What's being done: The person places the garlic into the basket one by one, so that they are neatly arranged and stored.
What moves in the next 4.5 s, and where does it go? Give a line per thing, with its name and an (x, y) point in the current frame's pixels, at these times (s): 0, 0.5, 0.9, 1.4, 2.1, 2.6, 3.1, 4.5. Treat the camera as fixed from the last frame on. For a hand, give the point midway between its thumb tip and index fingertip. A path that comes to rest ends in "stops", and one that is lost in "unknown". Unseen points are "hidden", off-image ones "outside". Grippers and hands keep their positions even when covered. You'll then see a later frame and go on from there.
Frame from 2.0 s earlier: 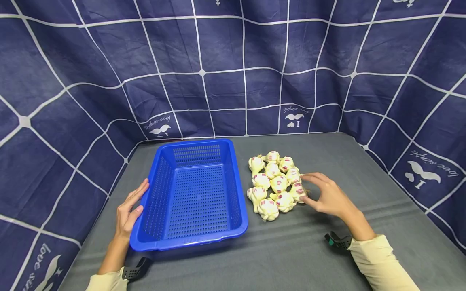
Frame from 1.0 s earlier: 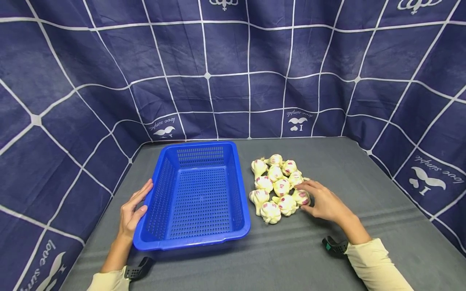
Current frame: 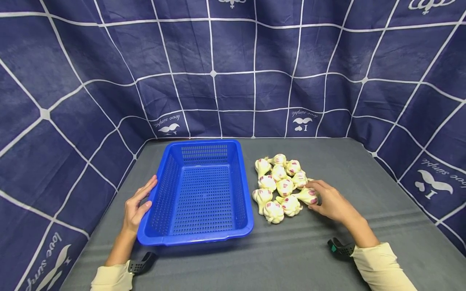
white garlic bulb with purple streaks: (308, 196) (310, 190) (308, 184) (298, 180) (271, 173) (257, 165) (237, 159) (197, 157)
right hand: (307, 198) (310, 192) (309, 187) (298, 182) (269, 176) (254, 167) (234, 161) (194, 159)

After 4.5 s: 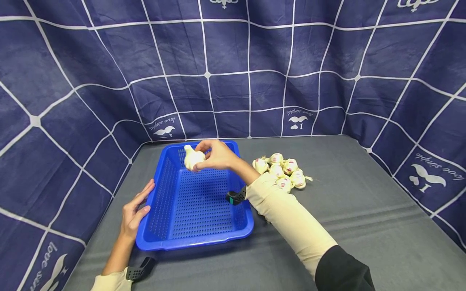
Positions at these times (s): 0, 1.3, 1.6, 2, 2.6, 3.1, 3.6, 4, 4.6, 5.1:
white garlic bulb with purple streaks: (194, 159) (184, 165) (187, 166) (183, 170) stops
right hand: (190, 162) (181, 166) (183, 168) (181, 171) (181, 167) (185, 158) (193, 156) (206, 159) (235, 167) (260, 177)

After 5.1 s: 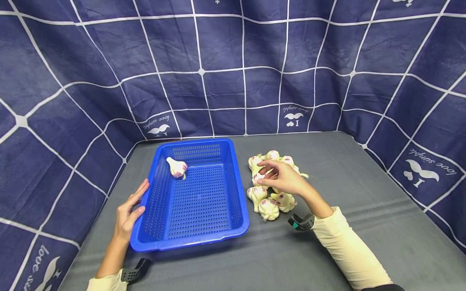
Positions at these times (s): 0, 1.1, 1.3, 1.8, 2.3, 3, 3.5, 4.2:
white garlic bulb with purple streaks: (285, 202) (285, 202) (285, 204) (287, 206) (288, 199) (284, 183) (275, 173) (260, 164)
right hand: (256, 175) (283, 192) (282, 193) (282, 198) (288, 193) (286, 182) (276, 174) (259, 166)

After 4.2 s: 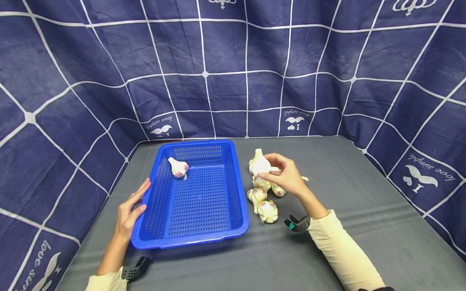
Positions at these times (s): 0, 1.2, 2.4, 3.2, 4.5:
white garlic bulb with purple streaks: (260, 165) (224, 156) (200, 146) (191, 154) (193, 167)
right hand: (259, 168) (223, 158) (196, 147) (186, 157) (190, 172)

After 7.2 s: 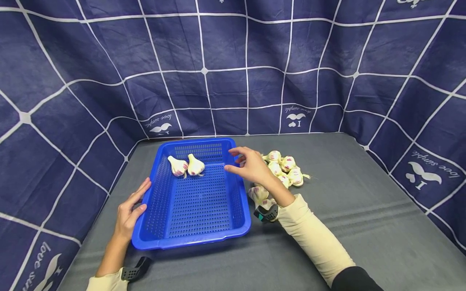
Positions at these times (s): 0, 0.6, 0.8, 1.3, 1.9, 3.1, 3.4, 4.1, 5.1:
white garlic bulb with purple streaks: (269, 209) (269, 209) (269, 209) (269, 209) (271, 216) (274, 212) (273, 203) (268, 177) (230, 157)
right hand: (224, 160) (245, 177) (252, 183) (266, 194) (268, 201) (272, 202) (273, 198) (269, 180) (229, 157)

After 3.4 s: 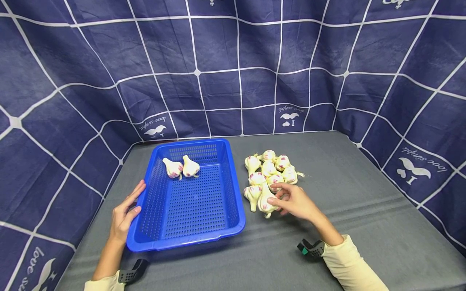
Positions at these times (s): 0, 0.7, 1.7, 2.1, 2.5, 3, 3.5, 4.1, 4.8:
white garlic bulb with purple streaks: (267, 201) (261, 175) (224, 157) (209, 155) (202, 154) (197, 155) (197, 159) (204, 165) (204, 163)
right hand: (267, 197) (263, 179) (223, 157) (207, 156) (199, 158) (195, 159) (194, 160) (203, 168) (204, 165)

